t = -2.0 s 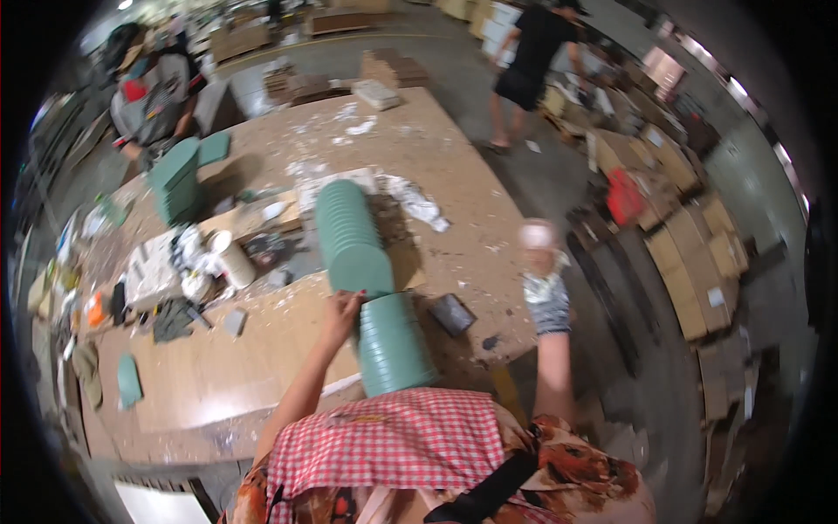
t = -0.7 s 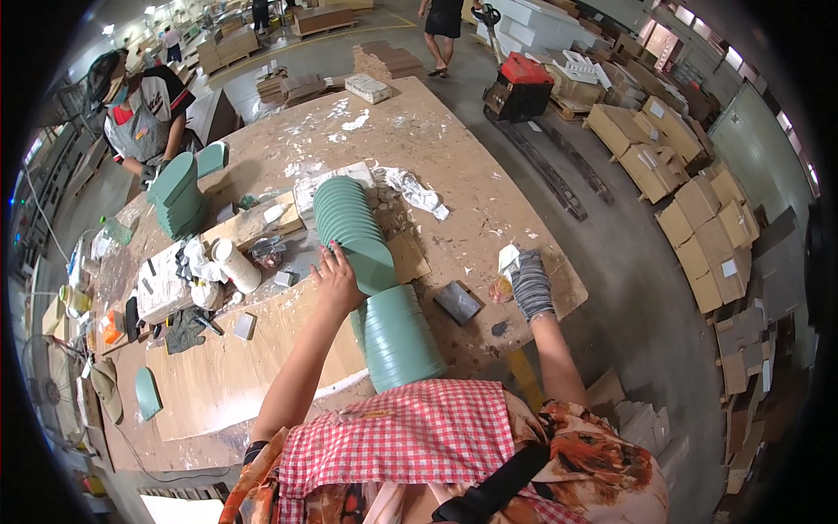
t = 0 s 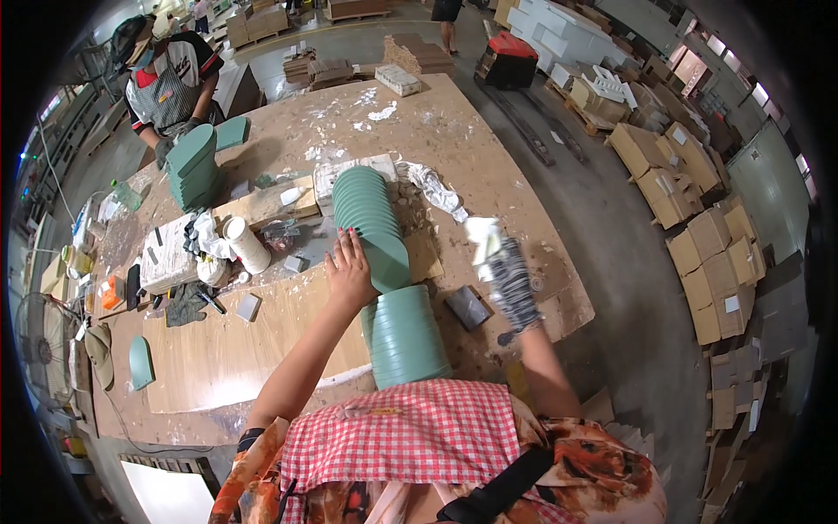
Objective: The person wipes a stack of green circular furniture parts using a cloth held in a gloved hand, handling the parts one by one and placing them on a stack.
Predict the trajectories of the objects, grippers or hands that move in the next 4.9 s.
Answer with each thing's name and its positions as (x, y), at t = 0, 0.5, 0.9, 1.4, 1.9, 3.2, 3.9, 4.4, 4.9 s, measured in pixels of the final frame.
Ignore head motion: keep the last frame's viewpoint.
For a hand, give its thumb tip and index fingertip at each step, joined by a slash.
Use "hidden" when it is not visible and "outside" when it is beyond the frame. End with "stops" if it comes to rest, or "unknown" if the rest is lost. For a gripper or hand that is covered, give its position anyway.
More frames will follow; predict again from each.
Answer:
white wiping cloth: (483, 237) (393, 286) (382, 288) (383, 288) (382, 288) (367, 245) (409, 243) (396, 234) (351, 250)
bunch of green rounded panels: (378, 254) (378, 254) (378, 254) (378, 244) (379, 247) (365, 264) (370, 263) (370, 265) (365, 269)
left hand: (372, 283)/(345, 234) (373, 281)/(347, 233) (364, 270)/(348, 224) (375, 262)/(369, 208) (372, 260)/(366, 211) (378, 283)/(347, 251) (380, 291)/(344, 258) (383, 291)/(350, 256) (375, 288)/(357, 258)
right hand: (488, 254)/(489, 244) (402, 304)/(411, 282) (394, 297)/(389, 278) (396, 299)/(389, 274) (397, 300)/(387, 277) (361, 257)/(361, 236) (401, 240)/(395, 238) (393, 245)/(388, 232) (354, 270)/(348, 250)

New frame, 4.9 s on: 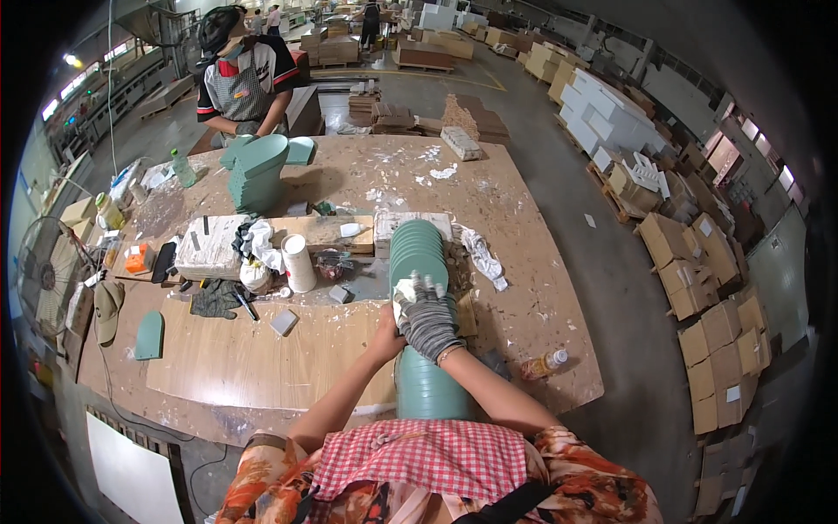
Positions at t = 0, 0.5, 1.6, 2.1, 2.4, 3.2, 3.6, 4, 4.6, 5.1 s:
white wiping cloth: (405, 295) (421, 295) (405, 318) (398, 305) (430, 293) (417, 299) (405, 308) (398, 315) (451, 298) (452, 298)
bunch of green rounded panels: (416, 314) (415, 316) (433, 315) (434, 316) (417, 322) (414, 327) (439, 321) (423, 323) stops
left hand: (414, 334)/(405, 303) (416, 340)/(397, 300) (402, 342)/(391, 317) (411, 346)/(383, 302) (403, 350)/(398, 315) (402, 349)/(398, 316) (401, 343)/(397, 323) (405, 350)/(398, 318) (407, 347)/(404, 304) (408, 346)/(399, 298)
right hand: (403, 314)/(401, 294) (422, 306)/(425, 288) (387, 331)/(385, 312) (397, 319)/(397, 297) (429, 311)/(430, 288) (422, 313)/(415, 297) (387, 333)/(387, 320) (402, 327)/(402, 312) (452, 304)/(448, 293) (453, 310)/(453, 299)

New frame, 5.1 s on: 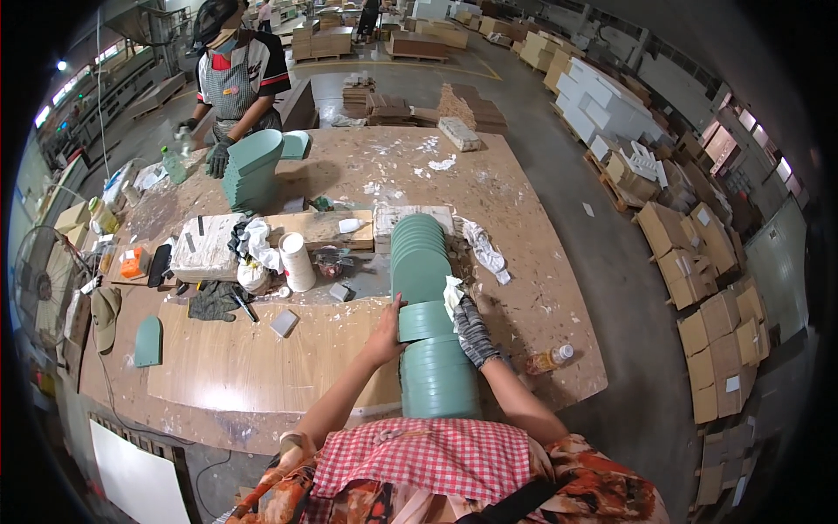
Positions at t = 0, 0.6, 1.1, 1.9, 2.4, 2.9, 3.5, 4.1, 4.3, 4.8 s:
white wiping cloth: (453, 293) (449, 294) (397, 292) (455, 292) (564, 295) (554, 336) (551, 342) (592, 352) (594, 348) (552, 339)
plastic bottle of amber liquid: (549, 360) (549, 360) (549, 360) (549, 360) (549, 360) (543, 360) (539, 361) (600, 324) (612, 322) (536, 361)
bunch of green rounded panels: (424, 320) (423, 317) (415, 308) (423, 316) (431, 317) (429, 314) (432, 305) stops
left hand: (410, 344)/(399, 295) (417, 337)/(409, 297) (416, 333)/(401, 295) (411, 341)/(397, 301) (415, 341)/(412, 301) (414, 333)/(405, 296) (422, 330)/(399, 285) (427, 329)/(394, 286) stops
right hand: (455, 306)/(454, 294) (455, 307)/(453, 294) (408, 302)/(406, 280) (453, 295)/(448, 286) (562, 310)/(567, 293) (553, 340)/(560, 329) (554, 349)/(562, 339) (606, 335)/(597, 324) (609, 338)/(602, 326) (555, 343)/(561, 337)

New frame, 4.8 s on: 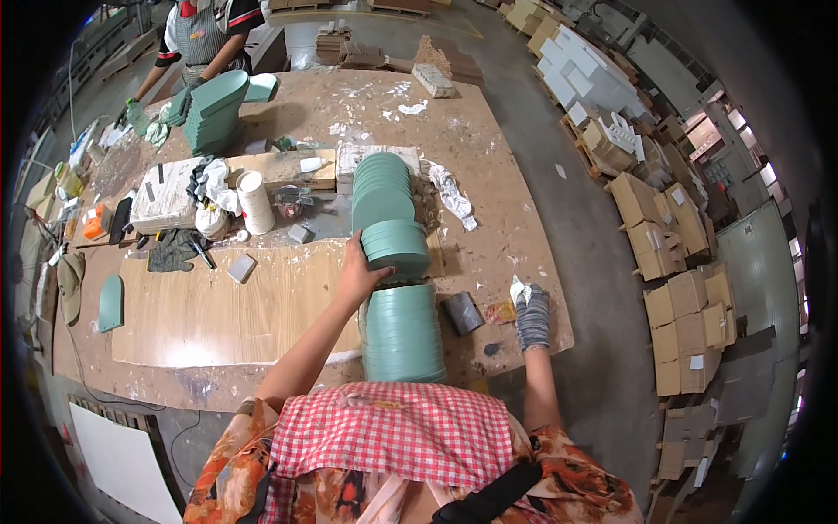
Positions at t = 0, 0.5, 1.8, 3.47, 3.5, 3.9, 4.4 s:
white wiping cloth: (519, 291) (458, 219) (359, 244) (428, 247) (425, 248) (373, 202) (387, 203)
bunch of green rounded panels: (395, 246) (404, 245) (395, 251) (395, 241) (392, 240) (378, 240) (380, 243)
left hand: (390, 272)/(358, 232) (402, 268)/(368, 229) (369, 270)/(338, 233) (376, 263)/(369, 215) (375, 263)/(368, 215) (372, 266)/(362, 217) (371, 269)/(361, 219)
right hand: (521, 294)/(528, 290) (466, 212)/(463, 207) (352, 275)/(349, 257) (422, 221)/(399, 224) (422, 222)/(395, 223) (372, 216)/(374, 201) (381, 218)/(390, 195)

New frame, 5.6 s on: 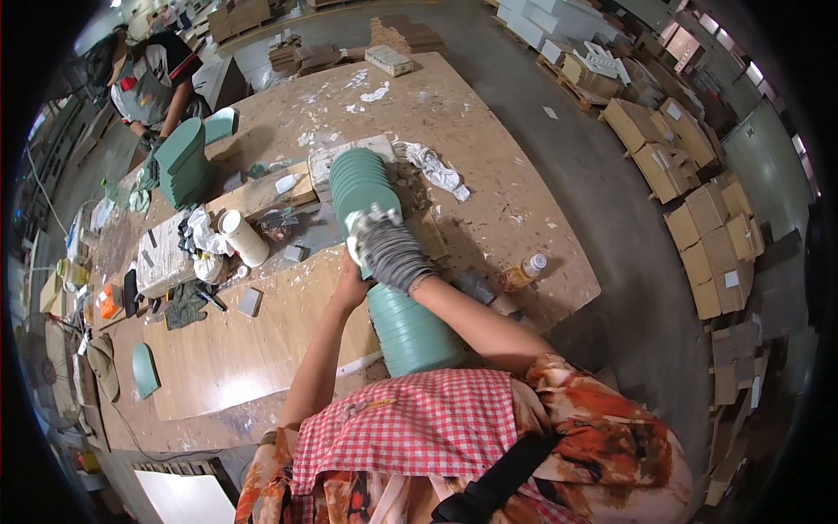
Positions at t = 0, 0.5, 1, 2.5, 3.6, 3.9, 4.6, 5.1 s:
white wiping cloth: (357, 233) (361, 230) (407, 213) (348, 246) (428, 214) (395, 214) (421, 223) (366, 230)
bunch of green rounded panels: (377, 254) (384, 253) (384, 255) (394, 249) (401, 246) (377, 245) (394, 251) (390, 255)
left hand: (380, 274)/(359, 237) (378, 280)/(357, 241) (382, 282)/(356, 246) (378, 272)/(323, 249) (388, 276)/(378, 226) (370, 274)/(353, 227) (378, 275)/(363, 237) (372, 281)/(361, 241)
right hand: (362, 246)/(359, 226) (362, 252)/(360, 222) (402, 221)/(403, 213) (357, 279)/(357, 264) (429, 214)/(420, 210) (394, 224)/(390, 215) (415, 226)/(410, 224) (373, 261)/(363, 238)

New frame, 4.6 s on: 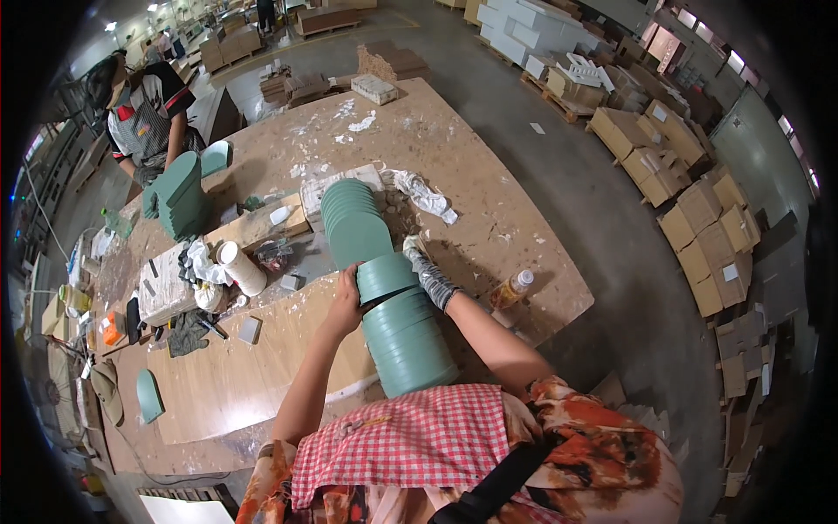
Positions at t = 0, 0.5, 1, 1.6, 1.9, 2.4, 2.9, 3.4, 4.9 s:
white wiping cloth: (412, 246) (357, 257) (448, 248) (521, 251) (412, 266) (378, 293) (385, 291) (388, 297) (515, 262)
bunch of green rounded panels: (386, 275) (383, 279) (377, 284) (383, 262) (379, 262) (374, 256) (379, 258) (385, 271) (386, 282)
left hand: (372, 300)/(355, 263) (367, 305)/(354, 267) (360, 314)/(355, 272) (374, 289)/(355, 242) (377, 289)/(358, 241) (365, 271)/(337, 235) (365, 271)/(345, 239) (371, 306)/(356, 266) (421, 295)/(400, 261)
right hand: (407, 249)/(402, 248) (365, 286)/(355, 264) (446, 257)/(441, 251) (521, 261)/(524, 242) (431, 286)/(423, 269) (398, 311)/(385, 290) (404, 308)/(392, 290) (405, 311)/(394, 291) (519, 264)/(521, 263)

